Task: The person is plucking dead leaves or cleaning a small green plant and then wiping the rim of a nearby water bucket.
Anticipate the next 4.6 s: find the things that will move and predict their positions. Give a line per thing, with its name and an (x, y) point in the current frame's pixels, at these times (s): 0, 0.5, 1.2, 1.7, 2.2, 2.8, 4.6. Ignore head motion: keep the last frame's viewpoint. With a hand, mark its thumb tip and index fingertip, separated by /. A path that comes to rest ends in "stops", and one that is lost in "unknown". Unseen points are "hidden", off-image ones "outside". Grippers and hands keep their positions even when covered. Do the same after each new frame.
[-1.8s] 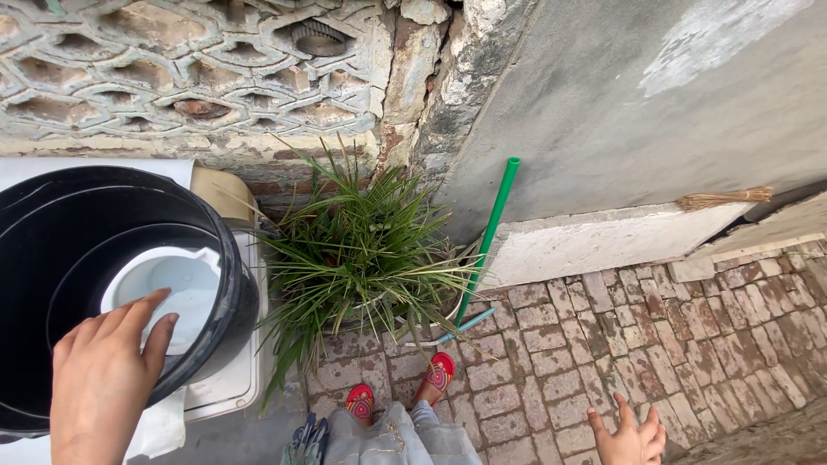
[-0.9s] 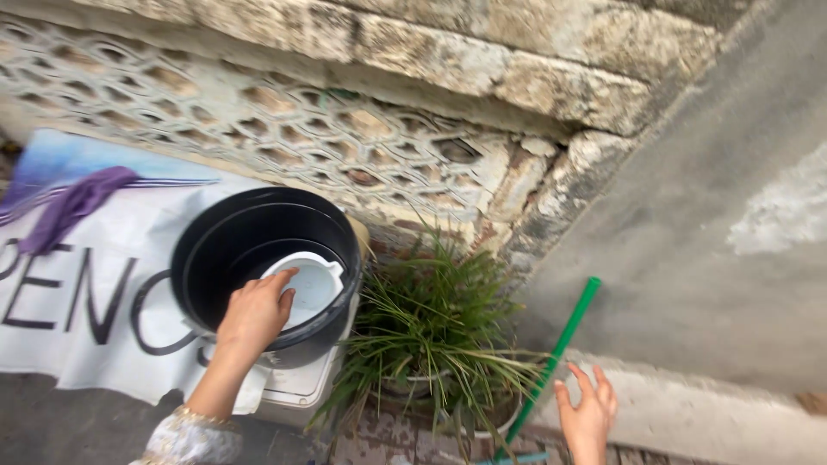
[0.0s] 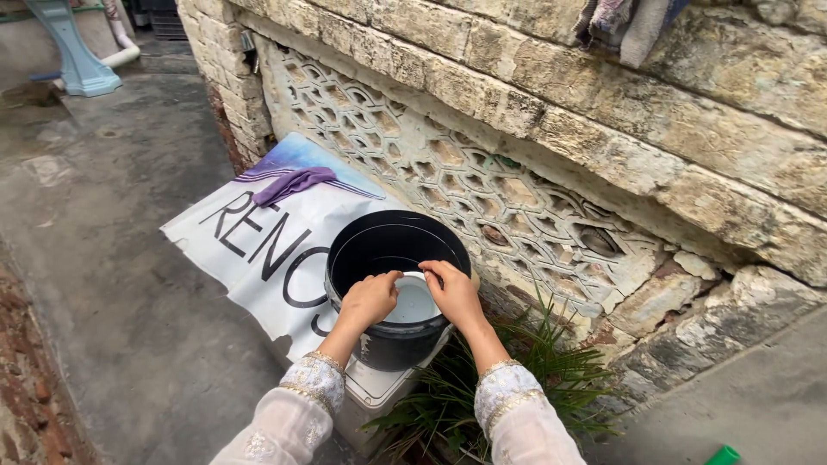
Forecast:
left hand: (396, 289)/(401, 274) (392, 297)/(403, 281) (381, 300)/(405, 290) (379, 294)/(393, 277) (385, 307)/(386, 294) (394, 304)/(391, 294) (387, 299)/(382, 293)
right hand: (428, 272)/(422, 264) (427, 277)/(423, 276) (428, 280)/(425, 280) (426, 283)/(423, 278) (532, 395)/(538, 361) outside unknown

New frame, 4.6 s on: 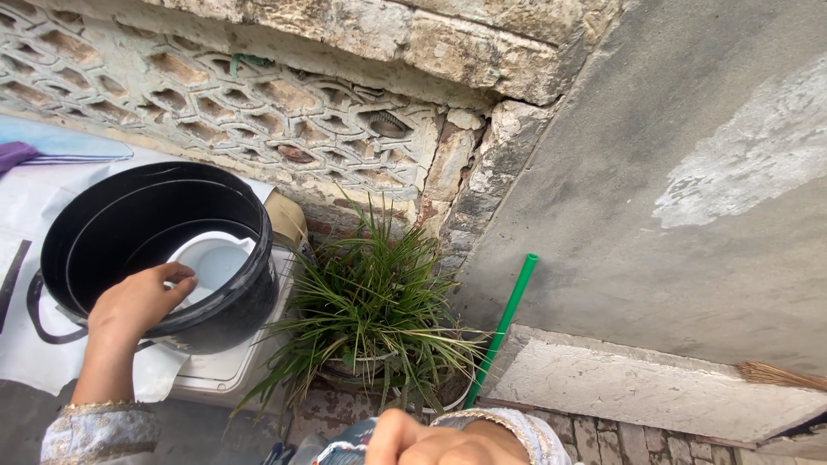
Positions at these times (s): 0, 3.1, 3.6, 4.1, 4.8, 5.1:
left hand: (193, 283)/(188, 277) (221, 289)/(237, 267) (226, 283)/(243, 258) (242, 280)/(238, 286) (233, 270)/(235, 263) (242, 286)/(238, 287)

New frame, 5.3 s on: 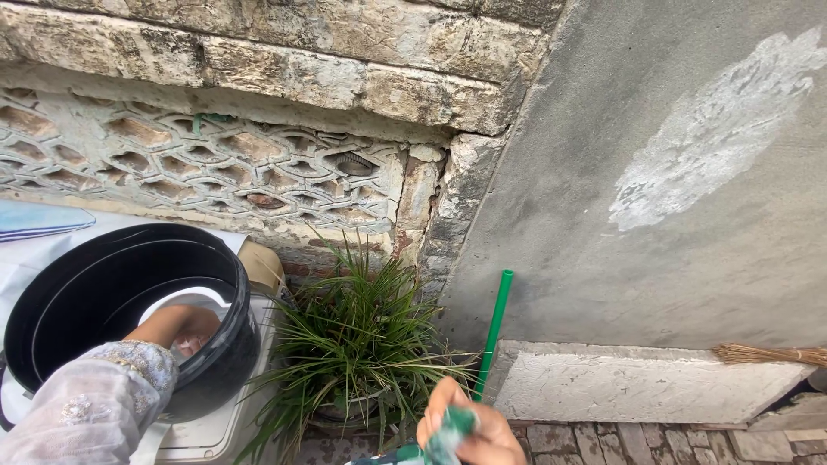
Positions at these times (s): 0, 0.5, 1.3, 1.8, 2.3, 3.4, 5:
left hand: (227, 339)/(222, 349) (214, 333)/(212, 333) (224, 325)/(223, 322) (226, 333)/(217, 344) (210, 321)/(198, 321) (365, 256)/(370, 263) (166, 290)/(160, 287)
right hand: (452, 431)/(439, 419) (473, 435)/(456, 430) (444, 427)/(436, 429) unknown

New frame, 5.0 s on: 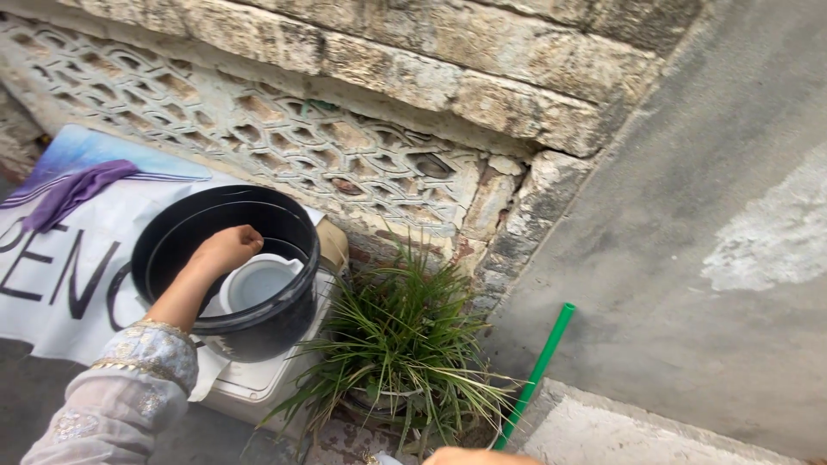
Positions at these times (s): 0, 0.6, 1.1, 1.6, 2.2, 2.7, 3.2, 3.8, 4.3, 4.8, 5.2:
white plastic mug: (261, 284) (261, 284) (261, 284) (285, 269) (272, 254) stops
left hand: (261, 241)/(257, 238) (228, 263)/(230, 253) (245, 281)/(255, 276) (254, 285)/(255, 278) (239, 278)/(247, 275) (228, 273)/(239, 272) (220, 273)/(232, 272) (215, 271)/(226, 268) stops

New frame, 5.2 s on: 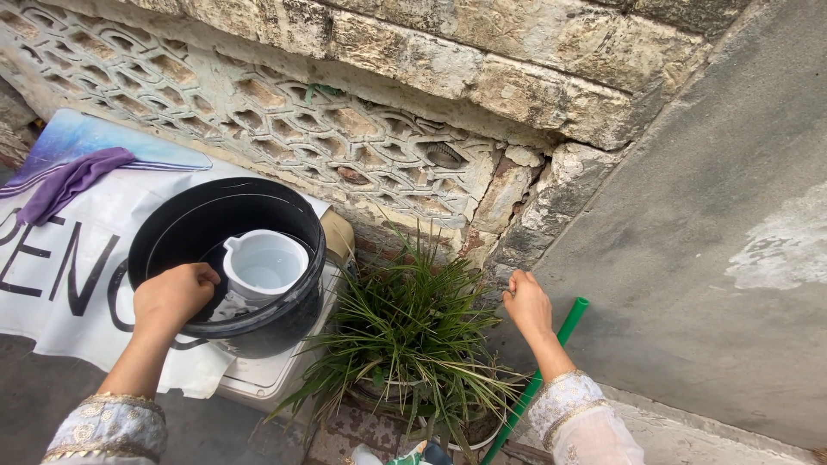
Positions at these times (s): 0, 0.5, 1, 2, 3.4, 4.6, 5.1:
left hand: (204, 285)/(213, 282) (205, 284)/(215, 281) (210, 283)/(217, 277) (227, 285)/(225, 281) (281, 259)/(277, 261) (462, 216)/(461, 231) (450, 244)/(454, 235)
right hand: (504, 294)/(514, 290) (490, 296)/(510, 318) (494, 337)/(501, 324) (503, 366)/(504, 351) (528, 384)/(529, 370) (445, 248)/(434, 241) (446, 248)/(440, 247)

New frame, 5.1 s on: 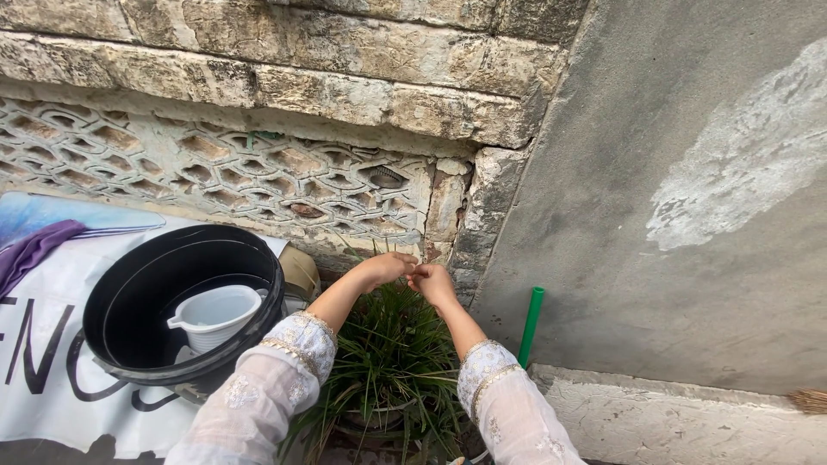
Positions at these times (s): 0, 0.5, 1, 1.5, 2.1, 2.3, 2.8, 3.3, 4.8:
left hand: (413, 271)/(417, 262) (377, 284)/(392, 261) (329, 279)/(337, 251) (324, 291)/(330, 271) (323, 288)/(326, 276) stops
right hand: (412, 276)/(406, 276) (422, 278)/(414, 272) (423, 320)/(424, 315) (425, 328)/(428, 321) (421, 322)/(421, 320) (421, 325)/(420, 326) (426, 326)/(428, 330) (409, 322)/(415, 308) (444, 348)/(442, 342)

